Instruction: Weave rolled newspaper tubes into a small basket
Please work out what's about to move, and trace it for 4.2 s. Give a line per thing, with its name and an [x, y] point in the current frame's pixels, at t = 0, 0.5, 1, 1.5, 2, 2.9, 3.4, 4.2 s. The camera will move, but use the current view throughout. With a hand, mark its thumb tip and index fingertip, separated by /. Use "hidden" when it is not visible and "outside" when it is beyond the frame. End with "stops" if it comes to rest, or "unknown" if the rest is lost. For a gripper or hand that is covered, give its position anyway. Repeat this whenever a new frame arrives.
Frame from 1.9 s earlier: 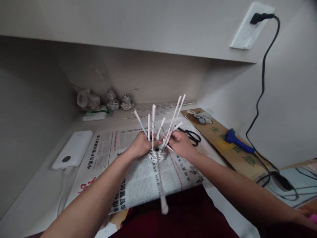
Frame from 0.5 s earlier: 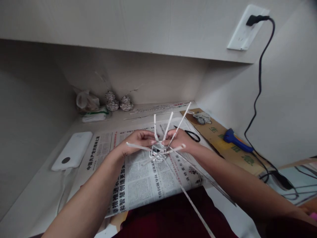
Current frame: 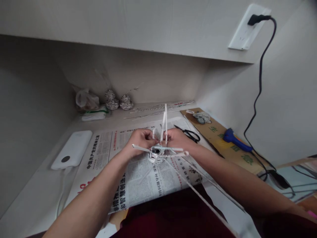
woven newspaper basket with protruding tubes: [157, 152] [159, 148] [159, 150] [157, 152] [158, 153] [159, 157] [160, 154] [156, 143]
right hand: [162, 145]/[163, 145] [163, 141]/[166, 141] [163, 143]/[163, 142] [162, 144]/[164, 144] [164, 142]/[164, 141] [166, 150]/[164, 143] [171, 142]/[165, 139] [157, 135]/[156, 134]

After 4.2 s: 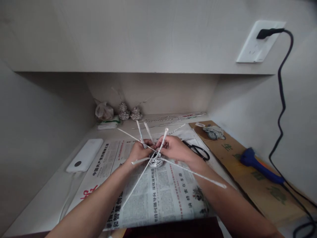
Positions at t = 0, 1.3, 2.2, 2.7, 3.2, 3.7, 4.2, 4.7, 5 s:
woven newspaper basket with protruding tubes: [156, 157] [163, 151] [163, 152] [165, 151] [162, 149] [162, 150] [161, 151] [163, 153] [163, 153]
left hand: [157, 148]/[155, 148] [163, 141]/[161, 142] [162, 141]/[162, 142] [162, 141]/[163, 141] [161, 142]/[162, 141] [161, 140]/[160, 140] [162, 140]/[160, 141] [166, 142]/[163, 142] [165, 143]/[162, 140]
right hand: [159, 149]/[157, 148] [165, 139]/[165, 138] [165, 142]/[164, 142] [167, 136]/[168, 138] unknown

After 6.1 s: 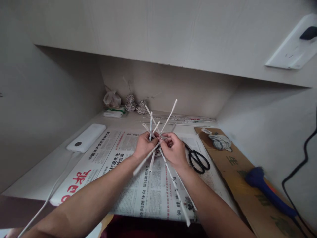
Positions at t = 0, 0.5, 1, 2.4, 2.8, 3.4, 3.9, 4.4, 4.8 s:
left hand: [160, 137]/[158, 137] [159, 135]/[156, 136] [160, 138]/[159, 138] [162, 137]/[160, 138] [158, 134]/[156, 137] [155, 127]/[159, 134] [157, 143]/[159, 137] [159, 143]/[159, 141] [160, 142]/[159, 137]
right hand: [162, 140]/[163, 136] [162, 145]/[155, 138] [164, 142]/[163, 139] [162, 140]/[162, 140] [160, 141]/[161, 142] [163, 140]/[163, 141] [165, 139]/[165, 140] [162, 142]/[163, 144] [162, 141]/[163, 142]

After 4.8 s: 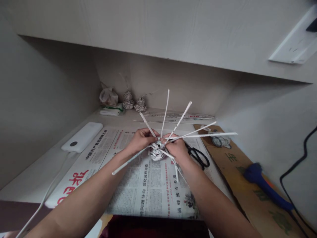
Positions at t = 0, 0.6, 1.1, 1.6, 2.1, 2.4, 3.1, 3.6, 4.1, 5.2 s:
woven newspaper basket with protruding tubes: [157, 150] [159, 152] [158, 153] [160, 151] [158, 149] [161, 152] [165, 152] [165, 155] [165, 155] [159, 158]
left hand: [159, 140]/[158, 136] [162, 141]/[158, 137] [162, 142]/[158, 139] [161, 139]/[157, 140] [160, 138]/[156, 139] [163, 139]/[158, 140] [165, 139]/[164, 138] [166, 143]/[163, 142] [165, 141]/[166, 141] [163, 146]/[160, 145]
right hand: [162, 139]/[162, 140] [161, 142]/[161, 142] [162, 139]/[162, 139] [166, 136]/[164, 136] [163, 138]/[163, 138] [165, 137]/[163, 138] [168, 133]/[171, 134] [165, 135]/[168, 135] [166, 135]/[169, 135] [161, 144]/[161, 137]

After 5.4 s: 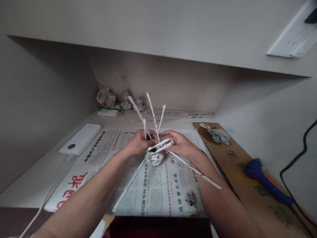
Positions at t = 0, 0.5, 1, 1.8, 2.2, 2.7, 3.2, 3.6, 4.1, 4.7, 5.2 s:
woven newspaper basket with protruding tubes: [155, 154] [147, 152] [148, 153] [150, 149] [150, 141] [155, 147] [157, 148] stops
left hand: [159, 143]/[157, 142] [154, 141]/[152, 142] [155, 142]/[155, 142] [153, 137]/[151, 136] [150, 128]/[147, 128] [158, 135]/[155, 135] [158, 138]/[156, 136] [159, 137]/[156, 137] [158, 136]/[157, 136] [160, 138]/[158, 138] [160, 131]/[160, 135]
right hand: [163, 148]/[160, 137] [159, 149]/[158, 141] [158, 146]/[162, 147] [171, 139]/[171, 136] [165, 136]/[167, 143] [159, 136]/[161, 138] [163, 137]/[162, 136] [162, 139]/[162, 140] [162, 137]/[163, 138] [163, 134]/[165, 136] [163, 134]/[165, 136]

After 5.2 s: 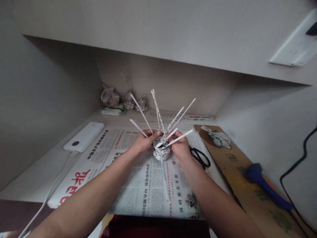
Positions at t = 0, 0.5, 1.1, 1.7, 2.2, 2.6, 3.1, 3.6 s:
woven newspaper basket with protruding tubes: [161, 149] [161, 152] [160, 151] [161, 153] [154, 155] stops
left hand: [163, 132]/[163, 136] [161, 142]/[163, 139] [160, 138]/[161, 137] [165, 142]/[164, 141] [161, 145]/[161, 142] stops
right hand: [166, 135]/[168, 137] [165, 137]/[166, 138] [165, 136]/[167, 139] [165, 136]/[166, 138] [162, 144]/[163, 141] [161, 147]/[161, 139] [165, 147]/[159, 138] [163, 147]/[162, 143]

